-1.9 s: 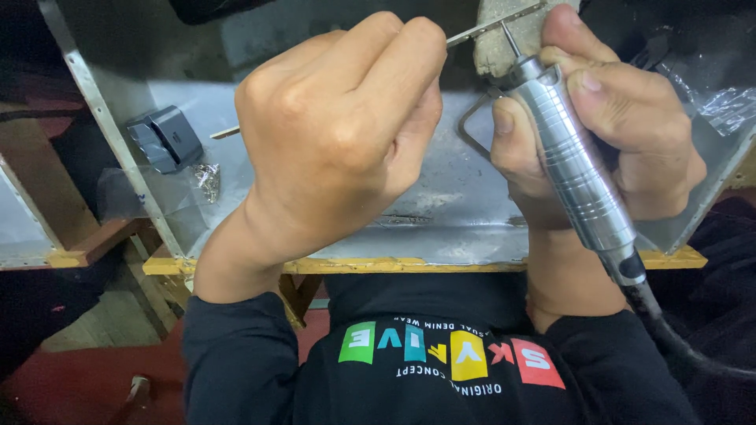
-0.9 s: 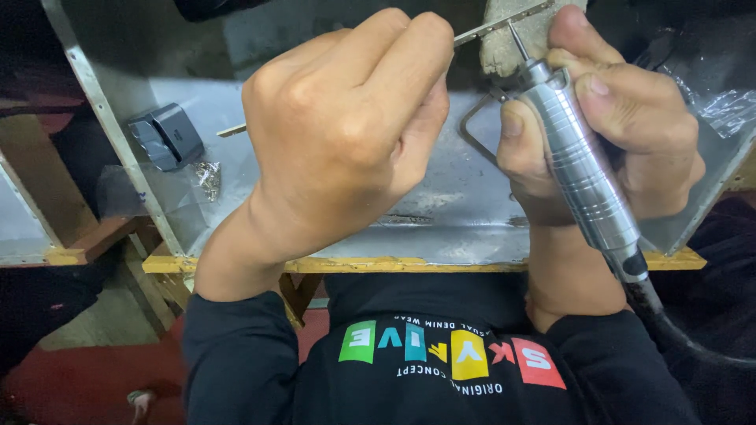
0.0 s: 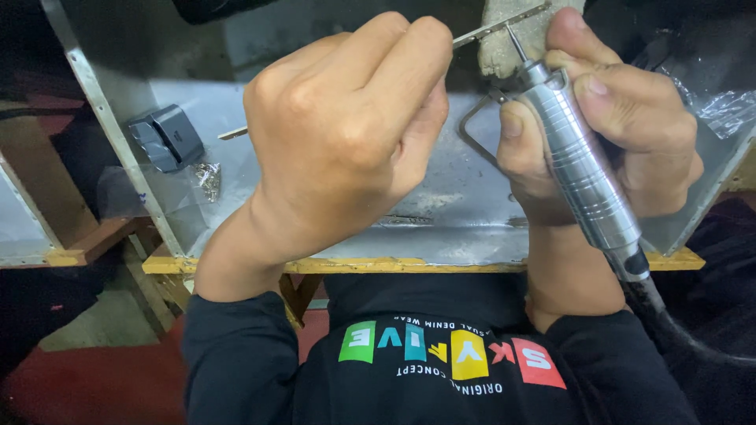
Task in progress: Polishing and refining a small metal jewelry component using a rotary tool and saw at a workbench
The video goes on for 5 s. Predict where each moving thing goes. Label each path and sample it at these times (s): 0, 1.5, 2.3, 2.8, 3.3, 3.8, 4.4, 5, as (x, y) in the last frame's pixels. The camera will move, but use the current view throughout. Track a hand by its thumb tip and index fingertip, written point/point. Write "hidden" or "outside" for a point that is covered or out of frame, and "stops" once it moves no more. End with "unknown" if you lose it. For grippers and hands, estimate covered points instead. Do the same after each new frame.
silver rotary tool handpiece: (579, 163) (578, 164) (569, 163) (568, 165) (558, 165) (561, 166) (563, 166) (576, 163)
thin metal jewelry strip: (477, 34) (479, 34) (486, 32) (483, 34) (485, 32) (485, 32) (485, 31) (453, 45)
left hand: (403, 74)/(402, 96) (403, 76)/(402, 98) (411, 74)/(410, 100) (401, 78)/(404, 104) (409, 78)/(408, 100) (409, 80)/(408, 102) (410, 76)/(410, 98) (376, 86)/(381, 108)
right hand: (503, 106)/(594, 90) (502, 110)/(589, 93) (496, 121)/(581, 106) (492, 138)/(576, 112) (482, 125)/(559, 112) (485, 134)/(566, 111) (485, 134)/(567, 110) (503, 120)/(586, 103)

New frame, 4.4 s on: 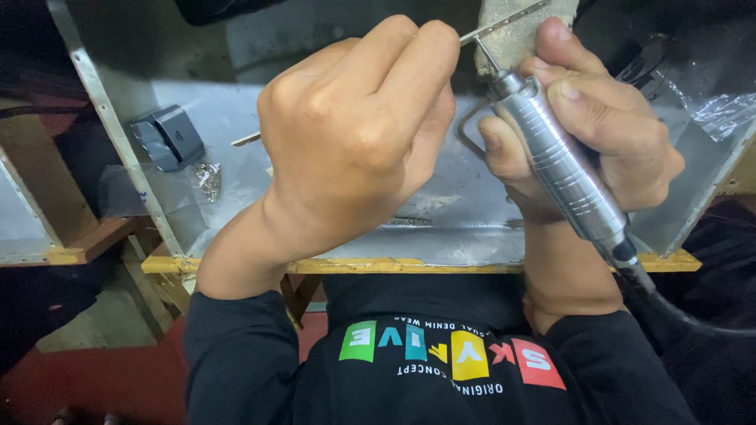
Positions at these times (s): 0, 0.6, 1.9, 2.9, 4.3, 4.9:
thin metal jewelry strip: (482, 31) (451, 44) (454, 44) (443, 47) stops
left hand: (410, 75)/(409, 96) (376, 84)/(381, 106) (379, 86)/(380, 108) (376, 84)/(377, 102) (369, 89)/(369, 108) (381, 93)/(375, 103)
right hand: (483, 131)/(562, 108) (500, 118)/(581, 101) (488, 109)/(575, 98) (503, 109)/(580, 96) (503, 107)/(581, 94) (496, 110)/(580, 96)

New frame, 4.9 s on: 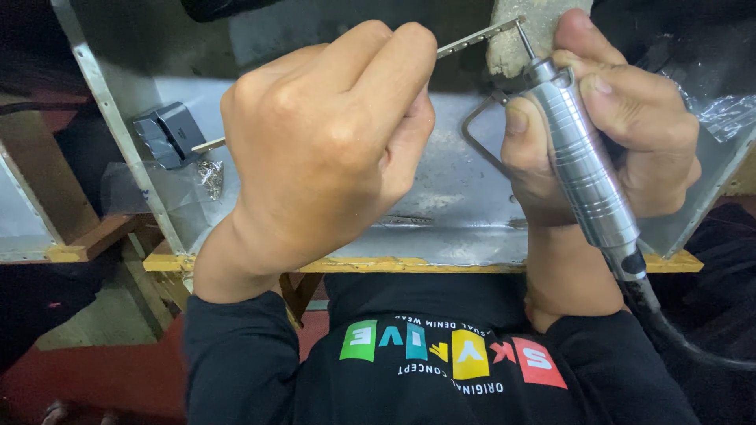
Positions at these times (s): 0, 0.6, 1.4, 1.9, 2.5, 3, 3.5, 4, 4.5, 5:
silver rotary tool handpiece: (582, 158) (580, 160) (590, 167) (697, 98) (653, 127) (579, 177) (561, 182) (544, 180) (548, 183) (559, 189)
thin metal jewelry strip: (459, 45) (458, 45) (458, 49) (333, 61) (466, 76) hidden hidden hidden hidden hidden
thin metal jewelry strip: (405, 220) (405, 220) (405, 220) (405, 220) (405, 220) (405, 220) (405, 220) (412, 209) (421, 196) (433, 180)
left hand: (390, 91)/(385, 102) (385, 88)/(387, 102) (386, 84)/(387, 102) (288, 76)/(293, 108) (406, 122)/(425, 77) (429, 74)/(480, 50) (436, 85)/(392, 119) (397, 217)/(391, 221) (389, 202)/(385, 216) (388, 194)/(406, 187)
right hand: (508, 109)/(593, 96) (507, 107)/(591, 94) (509, 121)/(594, 103) outside/(681, 79) (621, 43)/(614, 71) (554, 137)/(553, 138) (538, 146)/(539, 140) (521, 146)/(523, 141) (522, 153)/(526, 145) (534, 153)/(533, 147)

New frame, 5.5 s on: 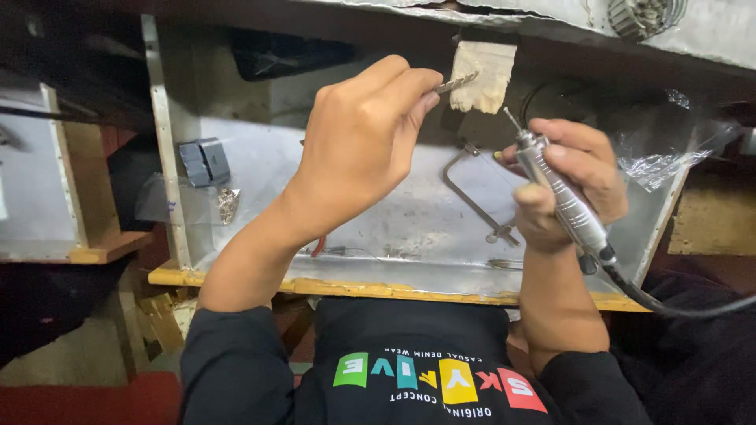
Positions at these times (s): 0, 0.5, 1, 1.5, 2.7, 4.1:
silver rotary tool handpiece: (565, 198) (518, 169) (513, 165) (514, 162) stops
thin metal jewelry strip: (449, 85) (448, 70) (450, 70) (451, 69) stops
right hand: (529, 191)/(550, 155) (479, 140)/(528, 125) (477, 141)/(525, 130) (479, 137)/(524, 124) (475, 139)/(522, 124) (471, 131)/(522, 124)

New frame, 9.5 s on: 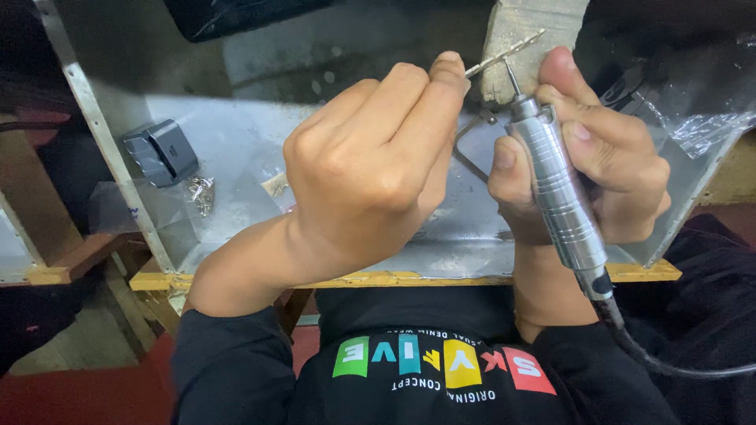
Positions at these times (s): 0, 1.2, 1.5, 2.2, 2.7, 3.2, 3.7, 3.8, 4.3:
left hand: (423, 83)/(449, 62) (441, 78)/(450, 63) (437, 80)/(449, 62) (434, 79)/(449, 63) (419, 83)/(452, 46) (413, 101)/(457, 54) stops

